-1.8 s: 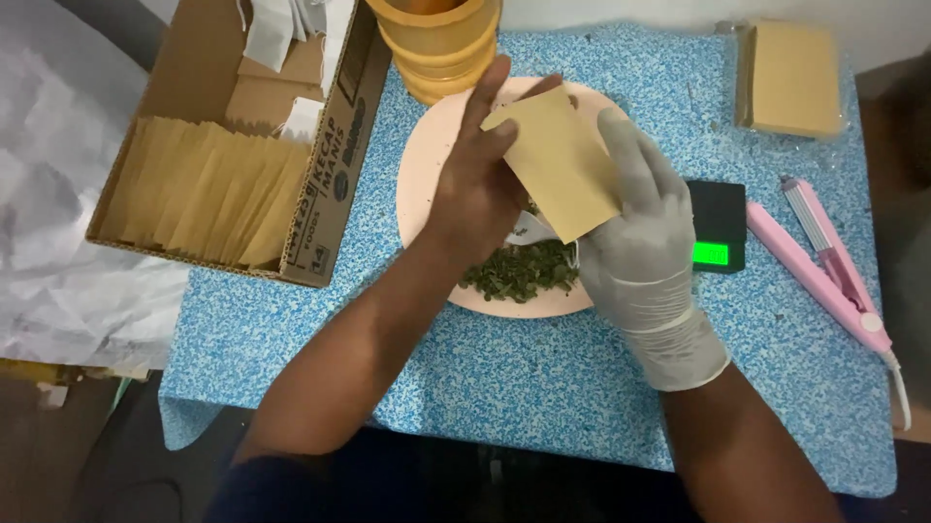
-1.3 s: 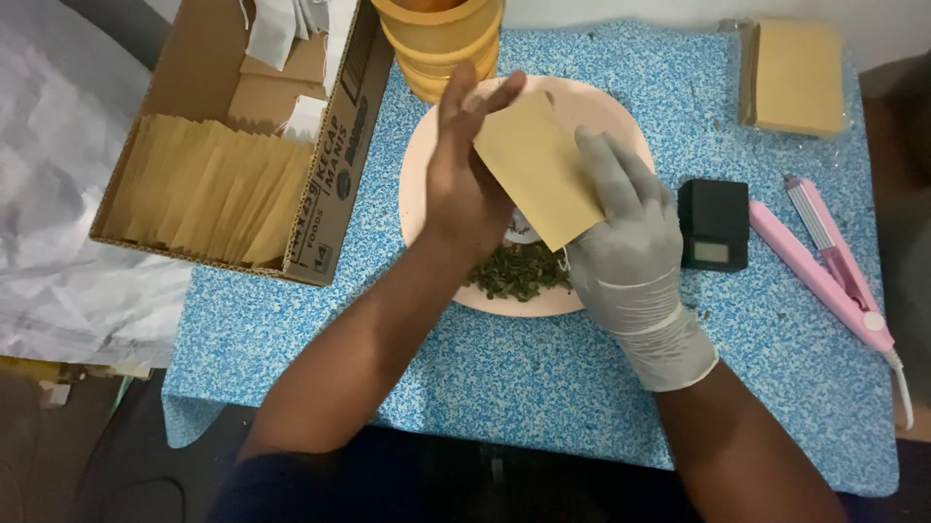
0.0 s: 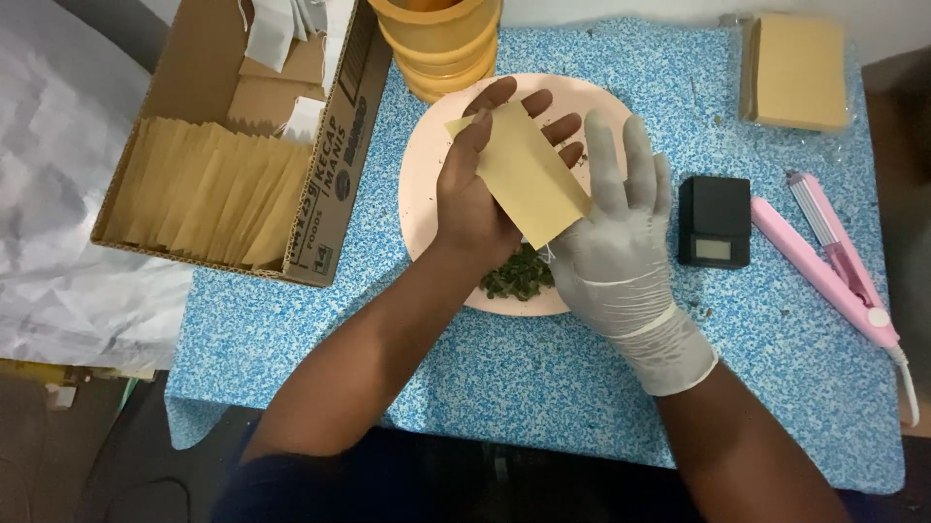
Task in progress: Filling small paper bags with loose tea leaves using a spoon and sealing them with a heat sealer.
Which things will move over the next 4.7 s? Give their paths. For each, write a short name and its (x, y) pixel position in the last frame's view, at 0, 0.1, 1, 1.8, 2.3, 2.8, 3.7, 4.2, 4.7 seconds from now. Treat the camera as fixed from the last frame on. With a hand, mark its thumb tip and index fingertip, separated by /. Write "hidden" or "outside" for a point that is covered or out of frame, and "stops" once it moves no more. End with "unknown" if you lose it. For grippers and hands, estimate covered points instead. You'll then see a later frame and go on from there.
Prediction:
small brown paper bag: (524, 171) (525, 174) (529, 176) (513, 159) (527, 174) (565, 198) (582, 183) (579, 191) (577, 221)
left hand: (489, 118)/(512, 90) (490, 117)/(514, 90) (495, 121)/(523, 93) (467, 99)/(491, 75) (482, 118)/(516, 93) (523, 138)/(557, 117) (533, 152)/(557, 127) (561, 267)/(581, 109) (569, 270)/(608, 183)
right hand: (567, 211)/(538, 158) (548, 207)/(545, 150) (561, 202)/(543, 153) (556, 210)/(560, 210) (590, 210)/(603, 214) (596, 213)/(611, 164) (631, 225)/(622, 161) (630, 221)/(607, 160) (612, 236)/(596, 153)

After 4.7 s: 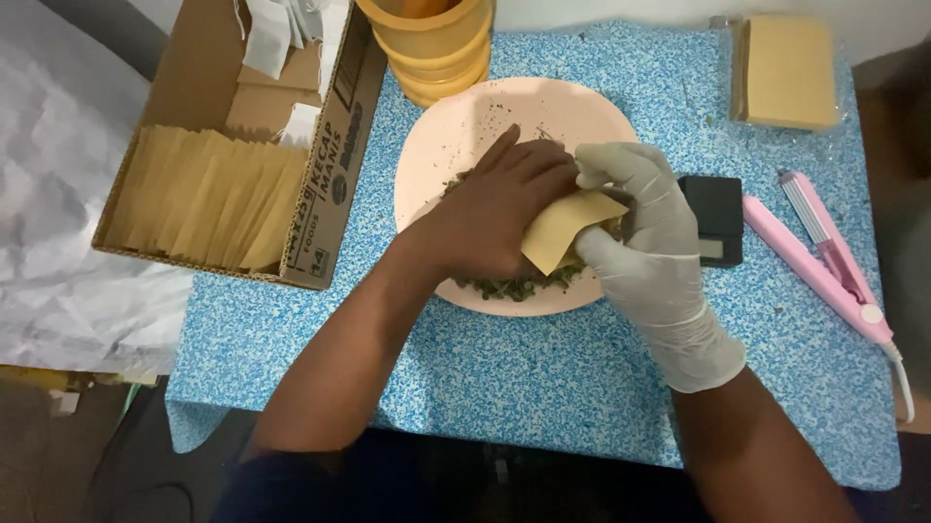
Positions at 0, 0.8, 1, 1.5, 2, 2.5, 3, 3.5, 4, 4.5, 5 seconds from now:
small brown paper bag: (566, 222) (551, 198) (553, 197) (565, 166) (573, 181) (577, 193) (574, 192) (562, 187) (579, 196) (628, 236) (647, 249)
pink heat sealer: (825, 266) (825, 266) (825, 266) (825, 266) (825, 266) (825, 266) (825, 266) (825, 266) (864, 261) (924, 247) (867, 276)
left hand: (560, 271)/(597, 184) (553, 245)/(579, 175) (552, 241)/(578, 170) (588, 212)/(549, 111) (560, 169)/(554, 165) (577, 185)/(578, 170) (568, 165)/(572, 171) (555, 158)/(558, 163) (579, 168)/(583, 174) (632, 211)/(624, 213) (649, 234)/(634, 238)
right hand: (600, 236)/(581, 155) (544, 244)/(559, 222) (545, 242)/(564, 231) (568, 210)/(601, 160) (641, 178)/(656, 135) (620, 182)/(657, 127) (622, 178)/(662, 124) (743, 152)/(763, 117) (777, 261)/(817, 205) (811, 251)/(824, 182) (751, 286)/(779, 200)

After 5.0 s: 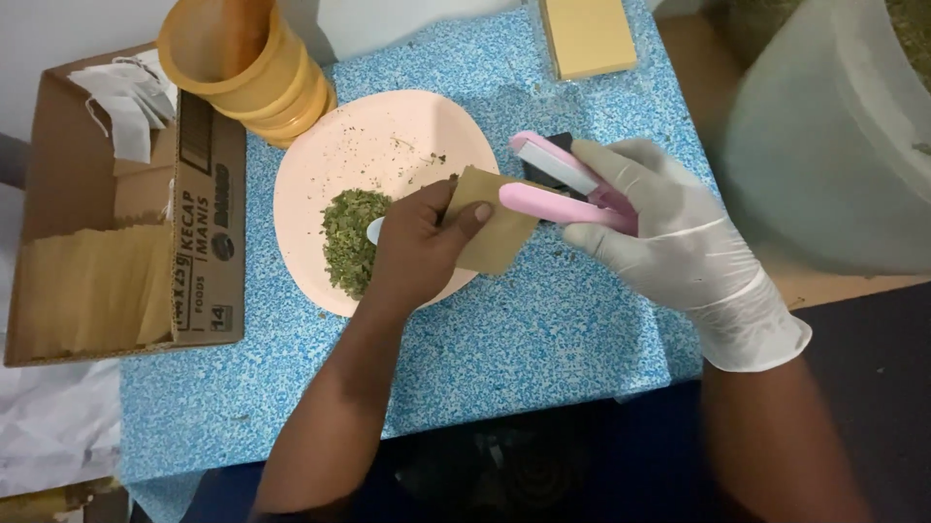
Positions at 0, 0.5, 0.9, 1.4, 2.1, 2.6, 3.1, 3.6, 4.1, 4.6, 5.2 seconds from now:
small brown paper bag: (493, 221) (503, 247) (500, 248) (500, 247) (482, 222) (454, 224) stops
pink heat sealer: (595, 199) (555, 221) (551, 220) (547, 220) (539, 213) (517, 223) stops
left hand: (484, 208)/(485, 214) (494, 227)/(508, 209) (494, 231)/(497, 233) (491, 231)/(493, 234) (459, 227)/(456, 202) (449, 235)/(455, 208) (415, 236)/(428, 205) (429, 231)/(439, 217) stops
right hand: (570, 229)/(576, 147) (542, 246)/(536, 182) (541, 246)/(533, 186) (535, 239)/(530, 187) (534, 220)/(541, 178) (524, 223)/(527, 189) stops

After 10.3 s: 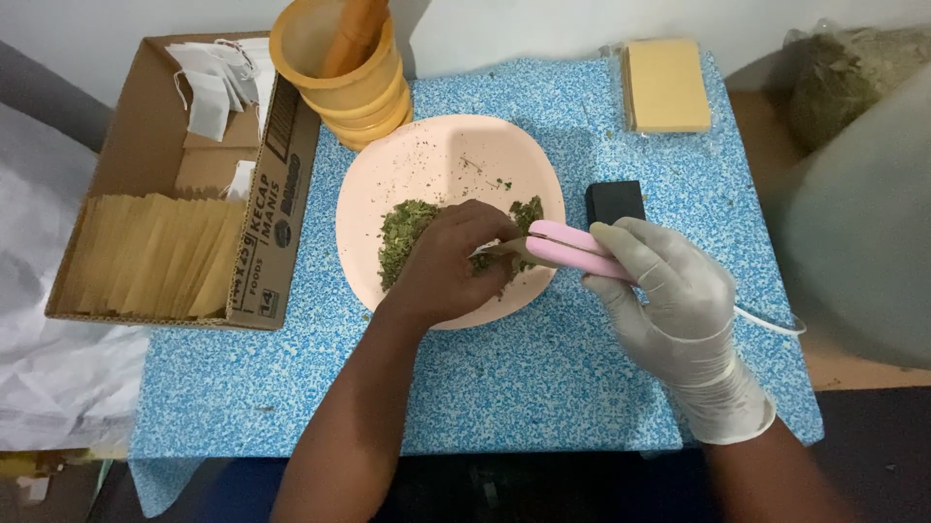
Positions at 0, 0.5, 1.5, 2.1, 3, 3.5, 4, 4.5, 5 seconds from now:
small brown paper bag: (522, 250) (522, 249) (521, 249) (522, 249) (528, 225) stops
pink heat sealer: (601, 257) (599, 258) (598, 258) (598, 256) (593, 220) (589, 219) stops
left hand: (510, 261)/(520, 243) (512, 259)/(522, 246) (515, 261)/(523, 246) (513, 260)/(523, 244) (495, 241)/(503, 219) (495, 233)/(499, 210) stops
right hand: (587, 267)/(603, 230) (587, 264)/(603, 230) (587, 264)/(601, 231) (586, 264)/(601, 229) (584, 227)/(598, 189) (577, 224)/(590, 186) stops

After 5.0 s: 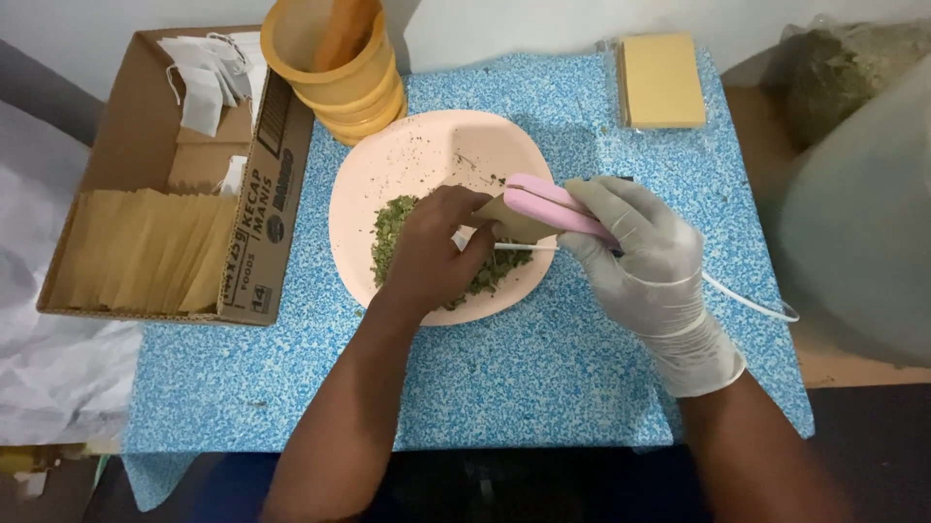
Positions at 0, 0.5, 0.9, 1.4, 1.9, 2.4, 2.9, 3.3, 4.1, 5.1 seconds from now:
small brown paper bag: (515, 221) (516, 222) (515, 221) (515, 221) (514, 221) (514, 222) (514, 222) (512, 222) (504, 217) (485, 197)
pink heat sealer: (576, 216) (576, 218) (577, 217) (576, 217) (576, 217) (573, 218) (573, 218) (571, 219) (590, 201) (696, 196)
left hand: (491, 227)/(493, 202) (491, 229)/(494, 207) (492, 228)/(493, 204) (489, 227)/(494, 205) (491, 228)/(492, 207) (488, 232)/(494, 204) (489, 229)/(494, 205) (488, 230)/(496, 201) (494, 228)/(489, 205) (475, 201)/(474, 175)
right hand: (565, 223)/(579, 186) (566, 223)/(578, 187) (566, 225)/(579, 187) (565, 224)/(578, 186) (565, 225)/(578, 186) (563, 224)/(575, 186) (562, 228)/(574, 187) (559, 227)/(572, 187) (575, 220)/(595, 155) (678, 199)/(711, 183)

